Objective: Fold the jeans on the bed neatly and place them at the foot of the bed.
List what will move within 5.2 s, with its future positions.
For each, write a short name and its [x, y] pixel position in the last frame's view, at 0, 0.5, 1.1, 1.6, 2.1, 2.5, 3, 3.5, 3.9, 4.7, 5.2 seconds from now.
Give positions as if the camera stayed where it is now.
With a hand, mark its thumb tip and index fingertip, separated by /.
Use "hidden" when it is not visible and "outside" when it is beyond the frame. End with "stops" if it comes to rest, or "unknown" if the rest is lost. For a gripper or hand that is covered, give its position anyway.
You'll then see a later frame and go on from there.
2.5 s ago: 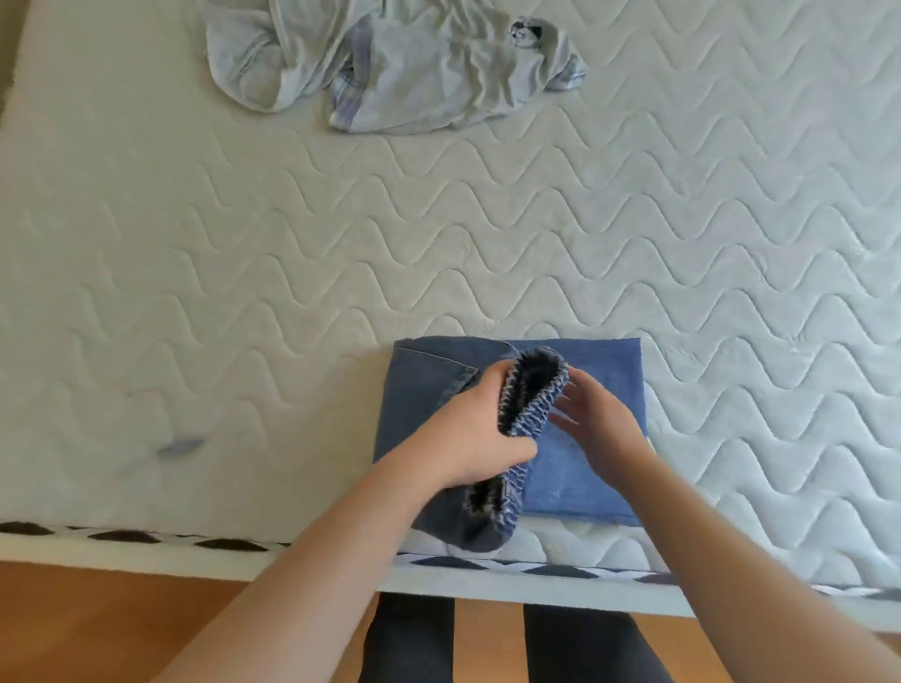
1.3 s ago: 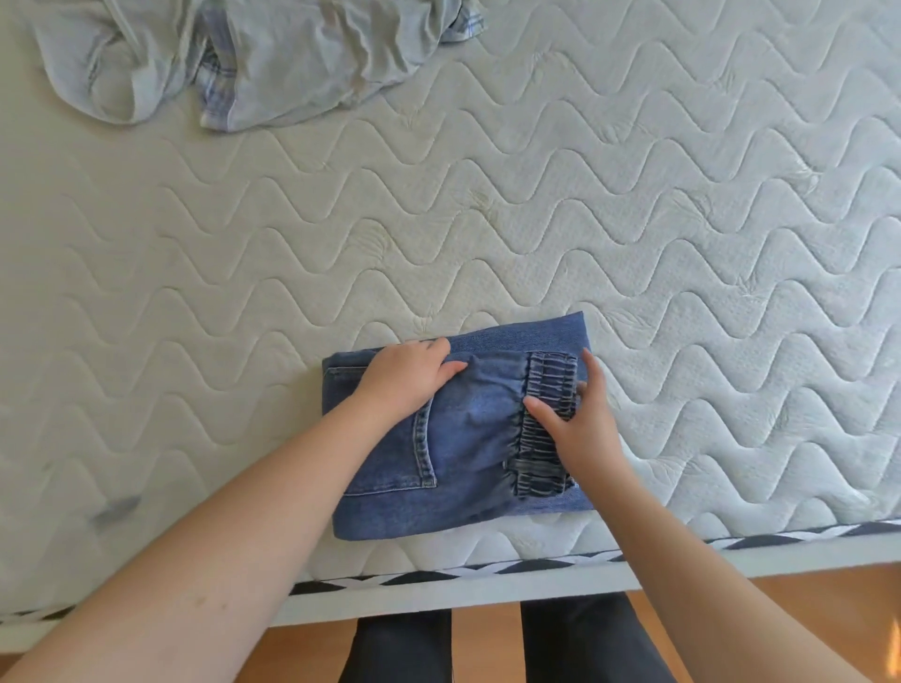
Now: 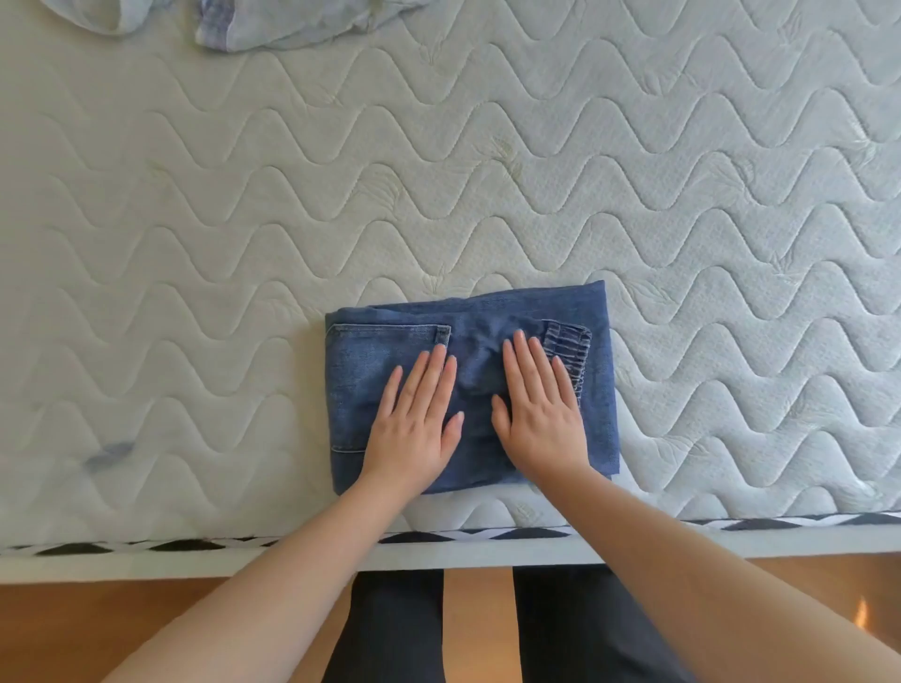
blue denim jeans: [473, 386] [473, 386] [470, 397] [476, 415] outside hidden hidden hidden hidden hidden hidden
left hand: [454, 407]/[441, 357] [397, 400]/[381, 356] [362, 384]/[343, 364] [381, 418]/[327, 362] outside/[319, 599] unknown
right hand: [503, 392]/[517, 343] [575, 382]/[604, 342] [533, 392]/[580, 367] [542, 408]/[588, 373] outside unknown

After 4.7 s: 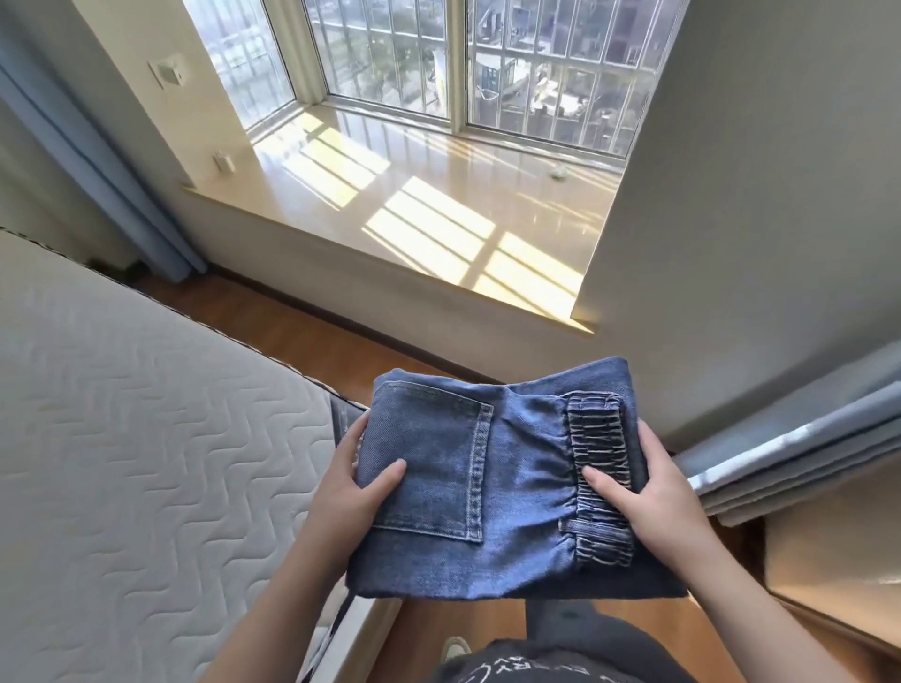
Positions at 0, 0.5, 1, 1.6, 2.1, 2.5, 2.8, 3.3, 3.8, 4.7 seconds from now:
blue denim jeans: [507, 487] [550, 319] [461, 268] [365, 231] [301, 207] [248, 238] [193, 271] [149, 334] [148, 381] [171, 400]
left hand: [406, 463]/[376, 412] [470, 317]/[439, 282] [393, 279]/[358, 261] [308, 246]/[270, 243] [250, 228]/[209, 217] [198, 263]/[155, 266] [140, 294]/[94, 298] [86, 352]/[69, 366] [90, 410]/[74, 420] [85, 427]/[76, 448]
right hand: [584, 472]/[605, 418] [603, 302]/[617, 258] [498, 242]/[499, 206] [394, 203]/[385, 174] [318, 177]/[304, 154] [256, 199]/[240, 184] [209, 235]/[197, 224] [180, 296]/[180, 296] [181, 350]/[185, 347] [185, 345]/[198, 336]

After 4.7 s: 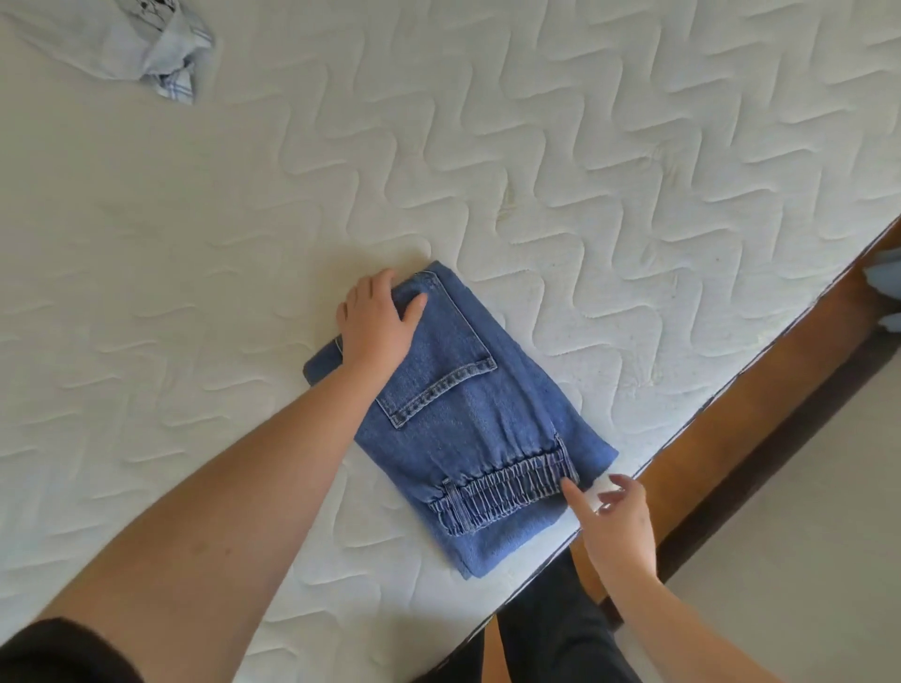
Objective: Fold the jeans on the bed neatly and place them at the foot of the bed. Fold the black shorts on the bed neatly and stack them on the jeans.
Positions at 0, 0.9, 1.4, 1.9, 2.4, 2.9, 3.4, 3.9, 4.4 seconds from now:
blue denim jeans: [458, 417] [456, 406] [452, 407] [458, 417] [436, 378] stops
left hand: [417, 295]/[391, 276] [408, 441]/[386, 443] [436, 478]/[430, 485] [451, 486]/[442, 526] [352, 670]/[339, 613] unknown
right hand: [565, 475]/[604, 473] [495, 386]/[521, 368] [522, 420]/[555, 411] [533, 431]/[571, 419] [532, 622]/[539, 537] outside unknown

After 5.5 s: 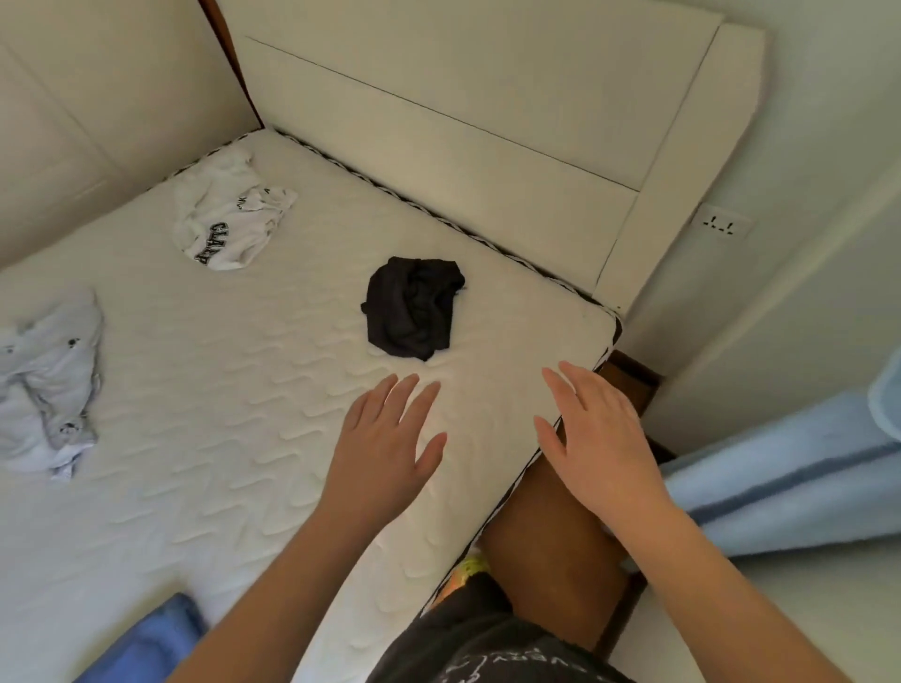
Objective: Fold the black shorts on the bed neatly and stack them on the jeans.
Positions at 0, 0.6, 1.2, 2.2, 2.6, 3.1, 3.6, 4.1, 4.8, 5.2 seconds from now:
black drawstring shorts: [411, 306] [411, 306] [411, 306] [412, 298] [416, 284] [363, 264] [321, 301] [298, 280] [304, 210] [321, 237]
left hand: [439, 430]/[426, 390] [413, 319]/[402, 282] [443, 295]/[430, 278] [427, 339]/[424, 328] [388, 326]/[396, 294] [298, 239]/[310, 202] [218, 199]/[239, 156] [98, 210]/[126, 178] [66, 196]/[108, 158] [92, 161]/[126, 159]
right hand: [539, 417]/[551, 369] [484, 298]/[485, 263] [478, 262]/[468, 244] [458, 283]/[453, 284] [466, 282]/[454, 280] [433, 218]/[426, 208] [393, 292]/[376, 270] [361, 186]/[365, 182] [331, 53]/[351, 55] [352, 77]/[340, 92]

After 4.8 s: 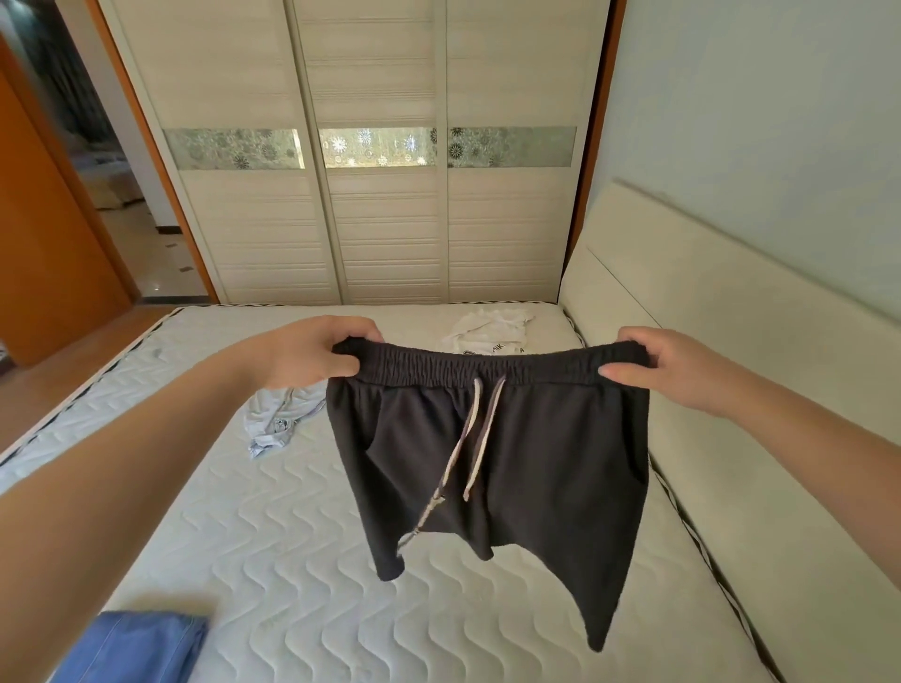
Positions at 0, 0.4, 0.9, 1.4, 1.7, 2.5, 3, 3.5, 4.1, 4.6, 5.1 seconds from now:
black drawstring shorts: [493, 458] [495, 480] [504, 485] [492, 487] [489, 493] [519, 527] [526, 533] [512, 527] [523, 537] [582, 572] [616, 682]
left hand: [348, 366]/[387, 359] [380, 353]/[404, 353] [439, 379]/[447, 372] [489, 418]/[489, 406] [493, 431]/[478, 390] [431, 479]/[452, 418] [522, 497]/[512, 428] [508, 467]/[508, 440] [480, 488]/[475, 448] [472, 582]/[458, 561] outside
right hand: [601, 368]/[621, 374] [615, 382]/[598, 379] [552, 390]/[531, 389] [538, 406]/[491, 406] [553, 394]/[496, 403] [522, 438]/[526, 432] [514, 458]/[522, 450] [592, 533]/[575, 556] [639, 514]/[615, 523] [710, 518]/[692, 511] [709, 612]/[702, 620]

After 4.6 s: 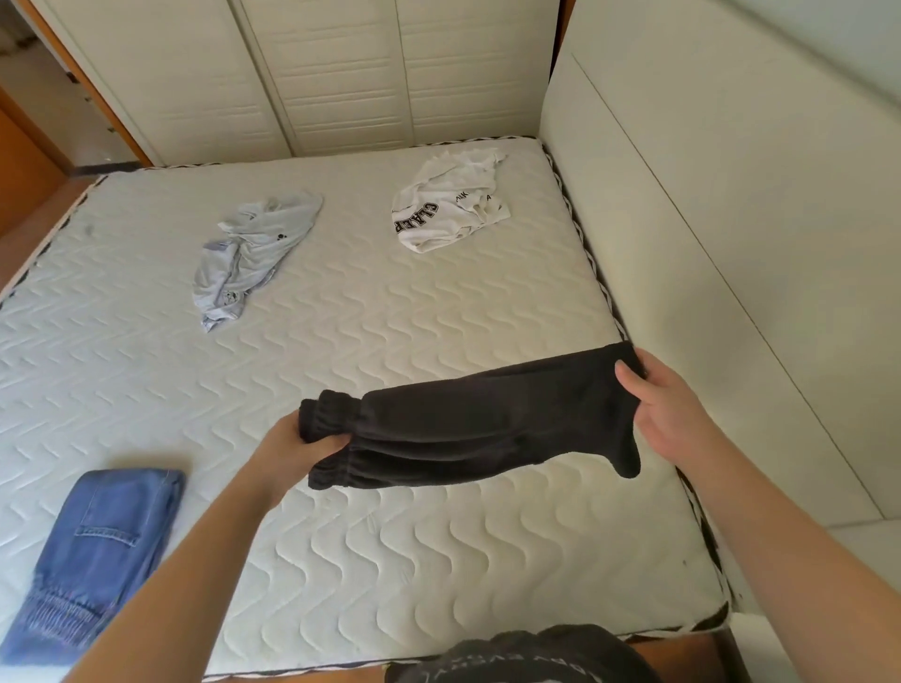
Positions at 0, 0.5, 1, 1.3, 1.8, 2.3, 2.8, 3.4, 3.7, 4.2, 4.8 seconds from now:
black drawstring shorts: [472, 423] [508, 508] [430, 536] [374, 514] [334, 487] [346, 483] [361, 495] [383, 486] stops
left hand: [351, 439]/[349, 420] [394, 541]/[386, 514] [325, 599]/[314, 581] [266, 578]/[259, 559] [230, 515]/[218, 511] [272, 490]/[266, 469] [375, 441]/[383, 424] [394, 402]/[393, 403] [393, 409]/[389, 409] [396, 407]/[395, 405] [385, 404]/[373, 403]
right hand: [613, 363]/[599, 357] [604, 447]/[601, 453] [479, 456]/[481, 455] [417, 419]/[426, 424] [369, 397]/[381, 398] [399, 419]/[405, 416] [437, 431]/[454, 419] [449, 415]/[458, 404] [458, 408]/[467, 405] [446, 414]/[446, 406] [459, 413]/[467, 406]

